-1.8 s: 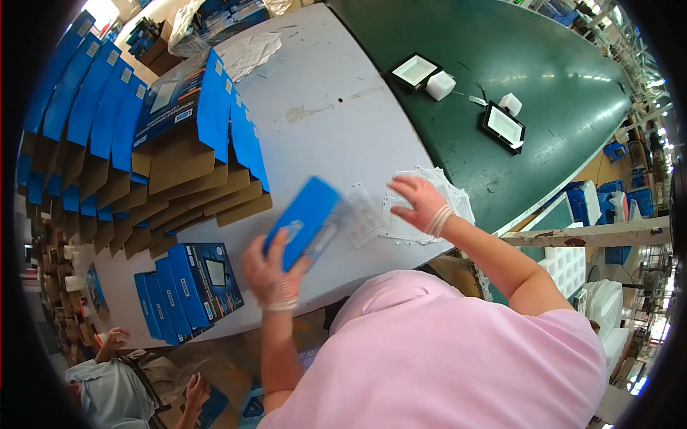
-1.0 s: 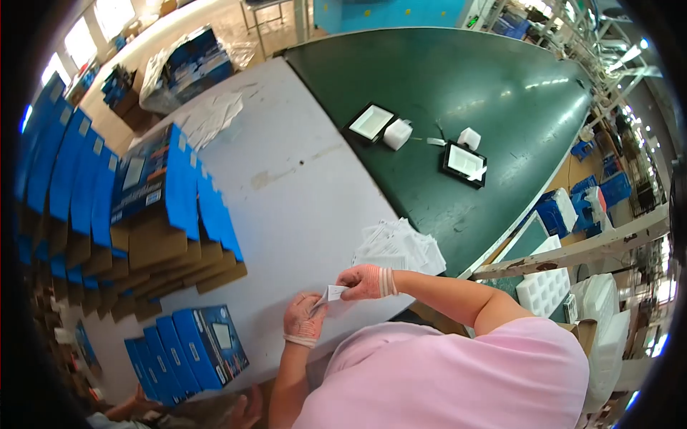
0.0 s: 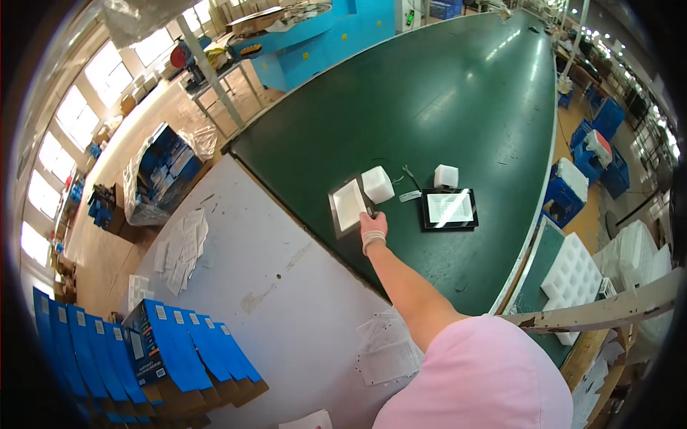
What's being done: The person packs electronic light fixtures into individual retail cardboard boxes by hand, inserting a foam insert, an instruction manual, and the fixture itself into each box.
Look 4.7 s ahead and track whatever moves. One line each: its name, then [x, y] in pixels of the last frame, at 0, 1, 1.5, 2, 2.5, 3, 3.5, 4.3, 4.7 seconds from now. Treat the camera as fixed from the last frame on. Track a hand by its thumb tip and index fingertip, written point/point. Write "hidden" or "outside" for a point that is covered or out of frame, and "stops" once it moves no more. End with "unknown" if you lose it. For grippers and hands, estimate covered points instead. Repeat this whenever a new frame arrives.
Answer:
black floodlight with foam cap: [349, 206] [375, 409] [356, 400] [375, 400] [400, 426] [289, 426] [268, 422] [293, 414] outside
blue retail box: [152, 349] [152, 349] [162, 348] [163, 323] [294, 354] [332, 366] [302, 360] [317, 376] [297, 387]
white instruction manual: [307, 421] [250, 362] [114, 367] [167, 332] [224, 366] [241, 373] [228, 369] [256, 392] [261, 391]
left hand: outside/[316, 426] [284, 393]/[264, 374] [163, 409]/[137, 390] [154, 357]/[147, 338] [243, 388]/[246, 386] [263, 394]/[261, 384] [240, 400]/[248, 385] [294, 420]/[273, 405] [291, 415]/[275, 399]
right hand: [366, 212]/[372, 215] [365, 401]/[354, 381] [367, 396]/[360, 385] [380, 394]/[369, 374] [424, 425]/[424, 403] [304, 427]/[282, 410] [286, 423]/[273, 406] [309, 414]/[305, 401] [312, 428]/[307, 418]

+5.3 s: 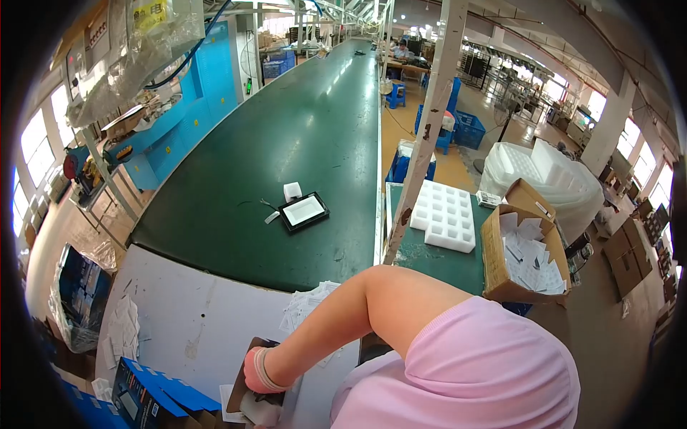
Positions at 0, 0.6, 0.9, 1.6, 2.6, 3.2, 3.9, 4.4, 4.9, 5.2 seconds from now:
black floodlight with foam cap: [268, 397] [269, 385] [269, 387] [281, 381] hidden [283, 376] hidden hidden hidden hidden
blue retail box: [255, 386] [273, 382] [271, 384] [274, 377] [265, 376] [277, 375] [276, 388] [276, 382] outside outside
left hand: [265, 404]/[243, 393] [282, 413]/[251, 407] [275, 412]/[248, 406] [277, 410]/[256, 407] [302, 384]/[273, 377] [269, 407]/[256, 404] [286, 413]/[263, 403] [297, 406]/[272, 389] outside outside
right hand: [280, 381]/[273, 376] [285, 371]/[272, 368] [285, 374]/[268, 371] [291, 370]/[282, 367] [264, 358]/[255, 354] [280, 347]/[273, 336] [291, 371]/[267, 370] [297, 373]/[271, 374] [331, 347]/[323, 338] [322, 343]/[320, 340]

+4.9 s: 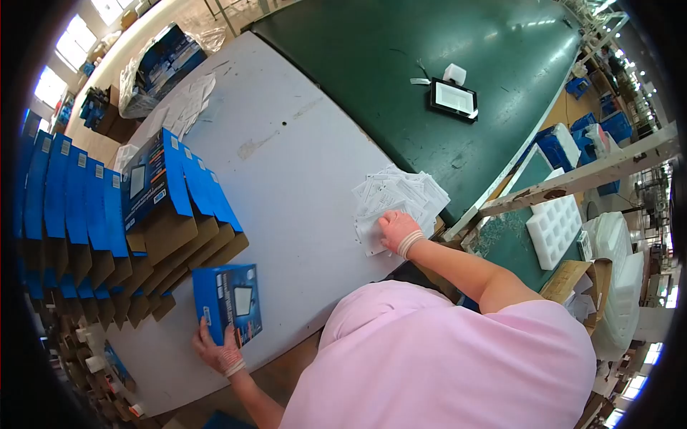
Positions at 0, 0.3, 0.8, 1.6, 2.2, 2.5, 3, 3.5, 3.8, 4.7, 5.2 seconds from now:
black floodlight with foam cap: [454, 100] [454, 100] [454, 100] [430, 94] [403, 145] [359, 217] [359, 242] [357, 240] [433, 194] [295, 211] [284, 211]
blue retail box: [228, 304] [216, 320] stops
blue retail box: [156, 188] [156, 188] [156, 188] [156, 188] [156, 188] [156, 188] [153, 183] [174, 159] [226, 161] [309, 219] [316, 223]
white instruction manual: [378, 231] [373, 225] [361, 231] [363, 226] [271, 124] [289, 147] [136, 153] [174, 137] [187, 148] [231, 183] [236, 184]
left hand: [226, 330]/[201, 319] [211, 340]/[189, 334] [342, 231]/[343, 226] [347, 232]/[344, 221] [286, 141]/[276, 133] [311, 168]/[298, 170] [164, 200]/[143, 183] [155, 167]/[157, 147] [144, 154]/[137, 159] [243, 215]/[242, 203] [238, 223]/[251, 206]
right hand: [385, 240]/[385, 225] [381, 231]/[381, 226] [365, 197]/[365, 188] [445, 96]/[450, 103] [416, 125]/[418, 113] [373, 194]/[375, 175] [356, 234]/[355, 215] [356, 237]/[348, 216] [439, 198]/[442, 157] [317, 212]/[286, 175] [297, 207]/[284, 183]

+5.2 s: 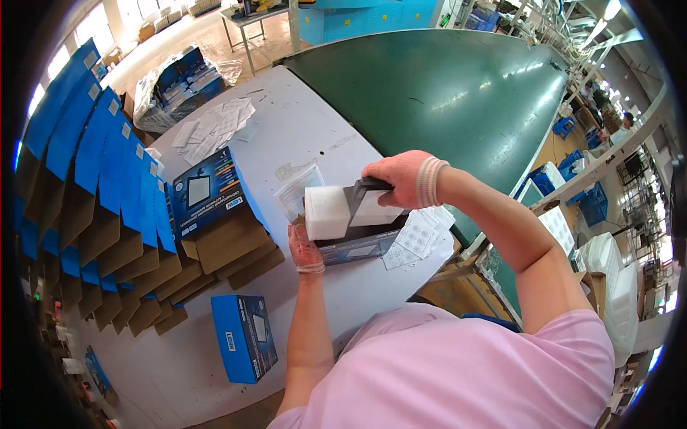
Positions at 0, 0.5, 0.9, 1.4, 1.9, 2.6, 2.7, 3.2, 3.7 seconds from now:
black floodlight with foam cap: [371, 204] [369, 226] [356, 243] hidden hidden hidden hidden hidden hidden
blue retail box: [360, 238] [351, 234] [355, 227] [336, 238] [364, 222] [362, 239] stops
white instruction manual: [297, 191] [308, 206] [307, 205] [386, 213] [358, 216] hidden hidden hidden hidden
left hand: [298, 226]/[306, 215] [321, 244]/[315, 230] [332, 247]/[323, 230] [363, 252]/[364, 237] [375, 260]/[362, 235] [329, 248]/[326, 236] [334, 251]/[332, 242] [338, 255]/[338, 246] [350, 273]/[352, 245]
right hand: [385, 199]/[371, 182] [387, 222]/[379, 208] [379, 236]/[369, 229] [380, 227]/[369, 203] [382, 215]/[384, 202] [388, 219]/[386, 207] [388, 220]/[384, 204] [392, 239]/[378, 218] [393, 242]/[375, 224]

